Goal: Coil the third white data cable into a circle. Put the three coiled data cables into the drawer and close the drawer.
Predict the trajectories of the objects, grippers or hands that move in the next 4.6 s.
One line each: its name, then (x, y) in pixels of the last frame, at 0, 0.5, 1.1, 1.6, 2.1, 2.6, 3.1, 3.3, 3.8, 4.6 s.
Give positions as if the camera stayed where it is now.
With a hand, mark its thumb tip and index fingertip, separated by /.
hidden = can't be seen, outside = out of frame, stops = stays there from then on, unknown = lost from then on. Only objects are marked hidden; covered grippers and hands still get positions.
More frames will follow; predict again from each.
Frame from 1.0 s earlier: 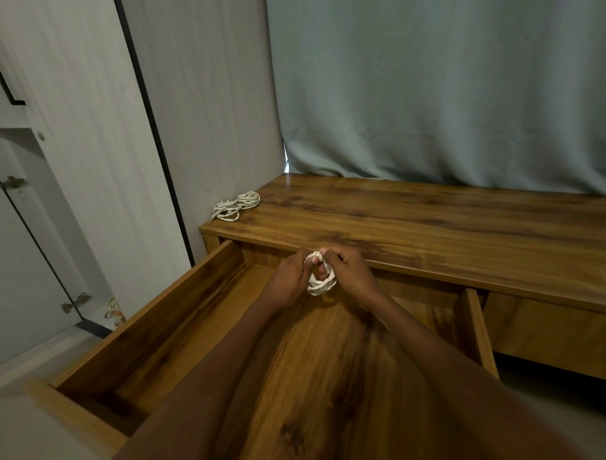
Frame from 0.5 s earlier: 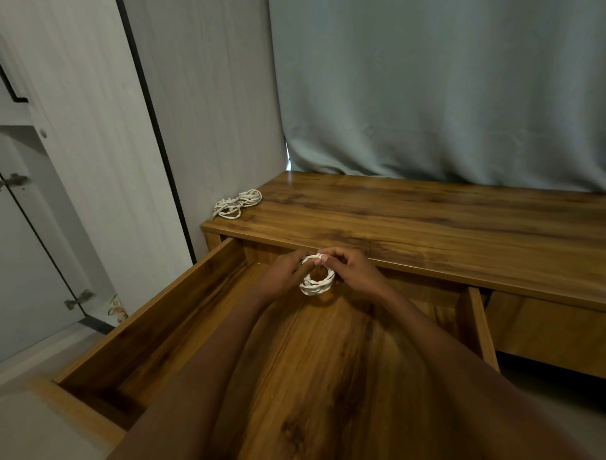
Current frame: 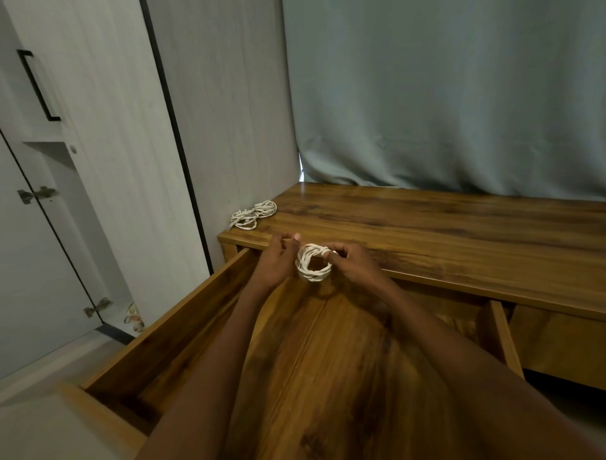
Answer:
coiled white data cable: (313, 263) (306, 230) (314, 225) (320, 223) (323, 220) (346, 270) (422, 329) (427, 330) (429, 333) (430, 324)
coiled white data cable: (264, 209) (264, 209) (280, 206) (290, 204) (295, 203) (309, 276) (377, 308) (387, 315) (389, 317) (396, 313)
left hand: (294, 233)/(292, 235) (270, 219)/(269, 215) (273, 209)/(268, 204) (290, 207)/(283, 200) (292, 199)/(295, 203) (310, 272)/(308, 281) (376, 318)/(371, 306) (387, 326)/(377, 312) (387, 329)/(378, 311) (386, 302)/(377, 299)
right hand: (324, 252)/(316, 247) (316, 223)/(314, 221) (324, 217)/(324, 213) (332, 215)/(331, 214) (333, 217)/(331, 217) (365, 275)/(358, 272) (434, 327)/(429, 313) (433, 322)/(424, 311) (421, 333)/(423, 315) (421, 302)/(424, 303)

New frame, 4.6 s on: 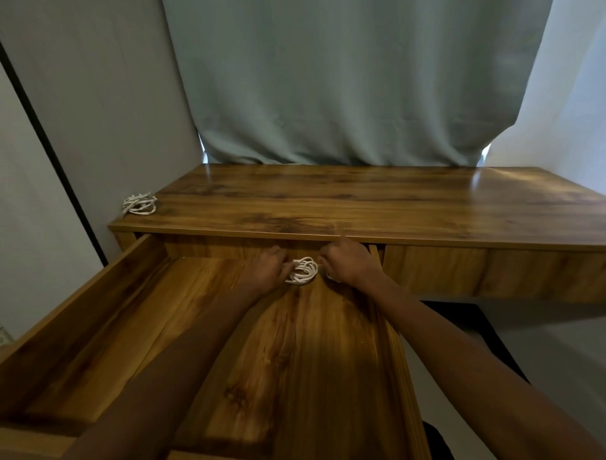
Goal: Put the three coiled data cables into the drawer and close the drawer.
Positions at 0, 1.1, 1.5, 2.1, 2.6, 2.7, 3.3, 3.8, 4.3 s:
coiled white data cable: (330, 275) (345, 274) stops
coiled white data cable: (139, 204) (146, 203) (175, 210) (235, 227) (296, 261) (305, 271) (326, 311) (342, 364) (342, 364)
wooden desk drawer: (225, 349) (225, 349) (225, 349) (225, 349) (225, 349) (225, 349) (225, 349) (225, 349) (219, 308)
left hand: (291, 261)/(284, 260) (149, 218)/(138, 195) (180, 225)/(169, 207) (228, 226)/(230, 226) (279, 257)/(291, 255) (289, 268)/(298, 263) (282, 310)/(289, 308) (303, 390)/(295, 347) (305, 381)/(285, 328)
right hand: (319, 255)/(322, 256) (204, 221)/(208, 212) (211, 219)/(213, 216) (264, 218)/(258, 209) (312, 252)/(306, 251) (319, 261)/(314, 260) (331, 315)/(327, 306) (354, 407)/(353, 368) (349, 387)/(361, 342)

